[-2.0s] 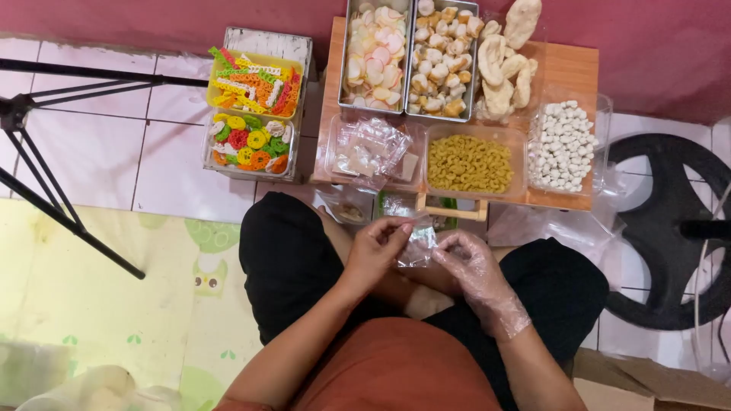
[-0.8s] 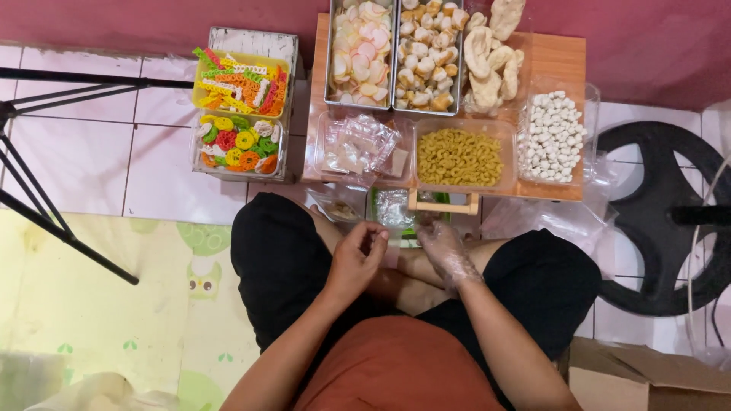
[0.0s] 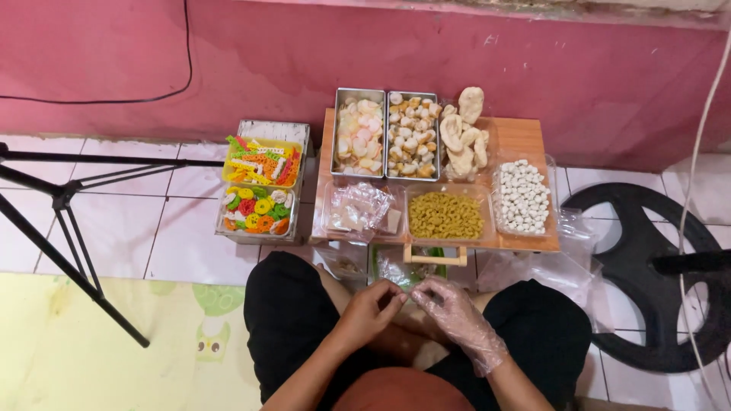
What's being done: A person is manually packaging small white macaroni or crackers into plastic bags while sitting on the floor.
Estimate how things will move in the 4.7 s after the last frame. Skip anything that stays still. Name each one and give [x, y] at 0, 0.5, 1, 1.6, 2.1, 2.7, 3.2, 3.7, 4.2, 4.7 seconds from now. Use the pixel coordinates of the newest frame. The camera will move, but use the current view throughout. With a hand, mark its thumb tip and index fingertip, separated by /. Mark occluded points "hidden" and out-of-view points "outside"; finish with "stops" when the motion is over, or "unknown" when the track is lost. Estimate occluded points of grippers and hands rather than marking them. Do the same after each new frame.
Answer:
small clear plastic bag: [408, 297] [415, 283] [419, 286] [423, 291] [421, 288] [427, 289] [426, 287] [433, 279] [447, 264] [451, 262]
left hand: [404, 296]/[401, 301] [412, 283]/[400, 274] [415, 284]/[418, 283] [420, 289]/[421, 293] [417, 289]/[410, 297] [430, 304]/[435, 268] [430, 302]/[434, 274] [437, 295]/[440, 269] [458, 275]/[454, 252] [463, 271]/[458, 250]
right hand: [414, 292]/[412, 298] [426, 289]/[429, 291] [425, 291]/[424, 287] [427, 287]/[428, 287] [433, 296]/[422, 285] [432, 291]/[426, 290] [429, 291]/[427, 292] [435, 281]/[440, 284] [508, 226]/[509, 214] [507, 220]/[505, 196]

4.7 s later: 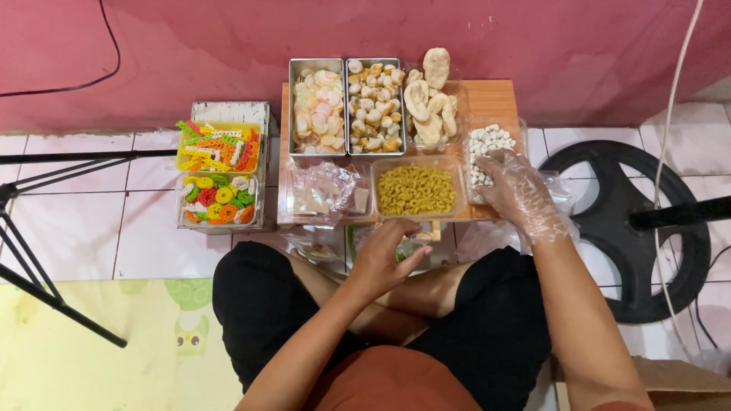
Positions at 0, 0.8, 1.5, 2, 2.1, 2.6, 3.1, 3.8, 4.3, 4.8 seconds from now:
small clear plastic bag: [416, 241] [433, 217] [463, 183] [471, 171] [472, 171] [480, 170] [484, 165] [484, 164] stops
left hand: [428, 249]/[422, 228] [446, 222]/[438, 206] [473, 191]/[465, 169] [478, 180]/[472, 159] [479, 181]/[474, 160] [485, 182]/[480, 158] [493, 178]/[487, 156] [489, 176]/[483, 155] stops
right hand: [478, 190]/[476, 165] [492, 169]/[495, 155] [506, 151]/[506, 146] [512, 146]/[512, 143] [506, 155]/[506, 146] [498, 161]/[499, 153] [497, 165]/[494, 149] [509, 159]/[499, 140] [493, 161]/[491, 143] [498, 158]/[494, 147]

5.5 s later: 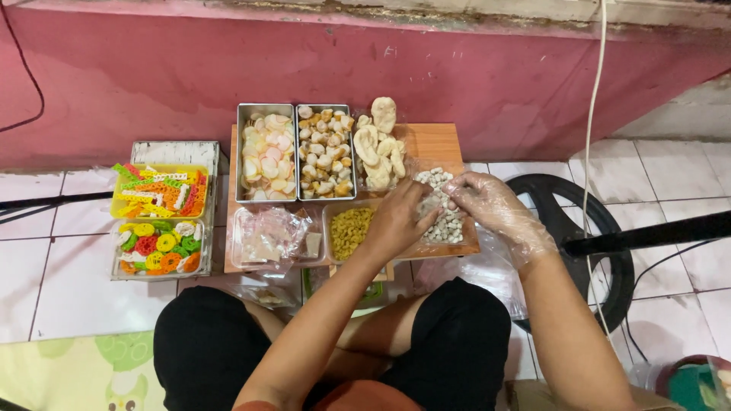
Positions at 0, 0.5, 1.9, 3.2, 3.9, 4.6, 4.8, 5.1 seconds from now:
small clear plastic bag: [432, 201] [431, 202] [432, 204] [419, 211] stops
left hand: [438, 215]/[431, 195] [438, 215]/[430, 195] [441, 216]/[432, 196] [424, 224]/[419, 204] stops
right hand: [449, 187]/[444, 188] [443, 182]/[437, 194] [444, 192]/[438, 185] [426, 206]/[430, 193] [431, 215]/[433, 201] [437, 210]/[440, 204] [441, 208]/[444, 200] [445, 206]/[450, 196]

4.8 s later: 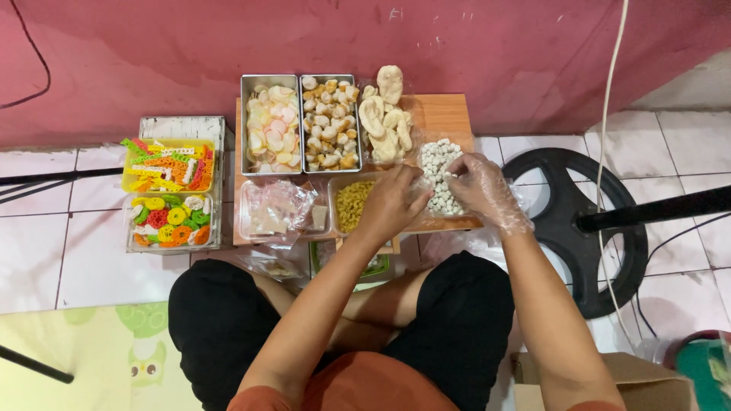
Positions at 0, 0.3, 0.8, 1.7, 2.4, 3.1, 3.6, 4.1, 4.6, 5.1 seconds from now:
right hand: [447, 181]/[451, 173] [452, 180]/[457, 169] [440, 186]/[438, 173] [444, 182]/[447, 172] [434, 185]/[435, 174] [443, 180]/[445, 168] [442, 180]/[449, 174] [442, 180]/[446, 171] [452, 174]/[451, 168] [454, 192]/[457, 187]

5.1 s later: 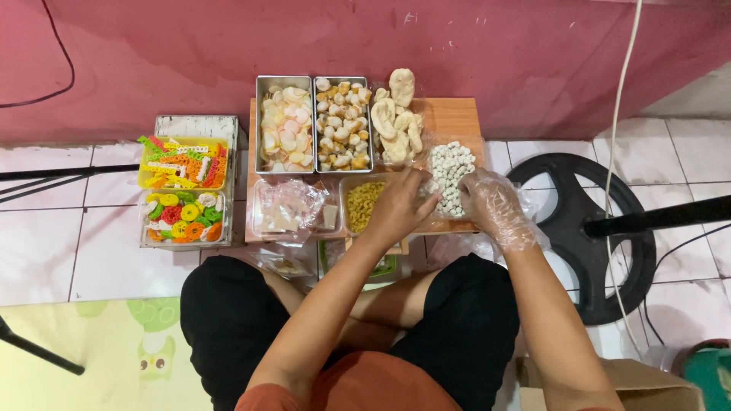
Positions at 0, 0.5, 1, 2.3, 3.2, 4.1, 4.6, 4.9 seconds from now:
small clear plastic bag: [431, 188] [432, 191] [432, 192] [433, 194] [430, 194] [413, 189] [413, 194] [416, 197]
left hand: [438, 199]/[430, 181] [439, 202]/[433, 184] [440, 204]/[433, 185] [440, 207]/[434, 185] [440, 207]/[432, 184] [426, 198]/[413, 177] [428, 204]/[414, 182] [429, 208]/[419, 186]
right hand: [461, 194]/[464, 190] [458, 195]/[458, 187] [468, 194]/[463, 188] [450, 195]/[455, 189] [452, 179]/[453, 171] [457, 200]/[456, 195] [455, 195]/[453, 190] [446, 191]/[446, 181]

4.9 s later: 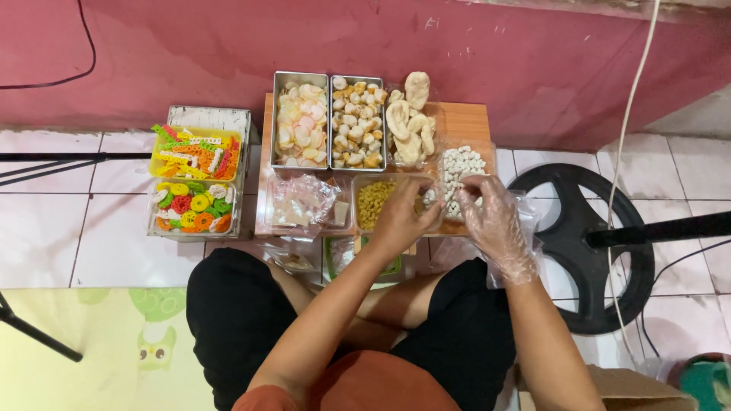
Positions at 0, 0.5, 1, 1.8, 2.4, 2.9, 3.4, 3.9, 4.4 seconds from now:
small clear plastic bag: [429, 196] [424, 197] [422, 195] [422, 193] [423, 195] [421, 194] [422, 198] [413, 210] [378, 260]
left hand: [442, 208]/[432, 186] [437, 208]/[428, 188] [434, 205]/[426, 185] [433, 200]/[426, 183] [434, 204]/[428, 185] [434, 203]/[427, 183] [431, 212]/[430, 186] [403, 225]/[392, 197] [385, 275]/[384, 256]
right hand: [459, 192]/[459, 182] [461, 190]/[467, 172] [456, 185]/[459, 166] [454, 182]/[454, 170] [453, 177]/[453, 168] [453, 179]/[458, 171] [428, 200]/[431, 194] [434, 207]/[432, 203] [388, 267]/[384, 255]

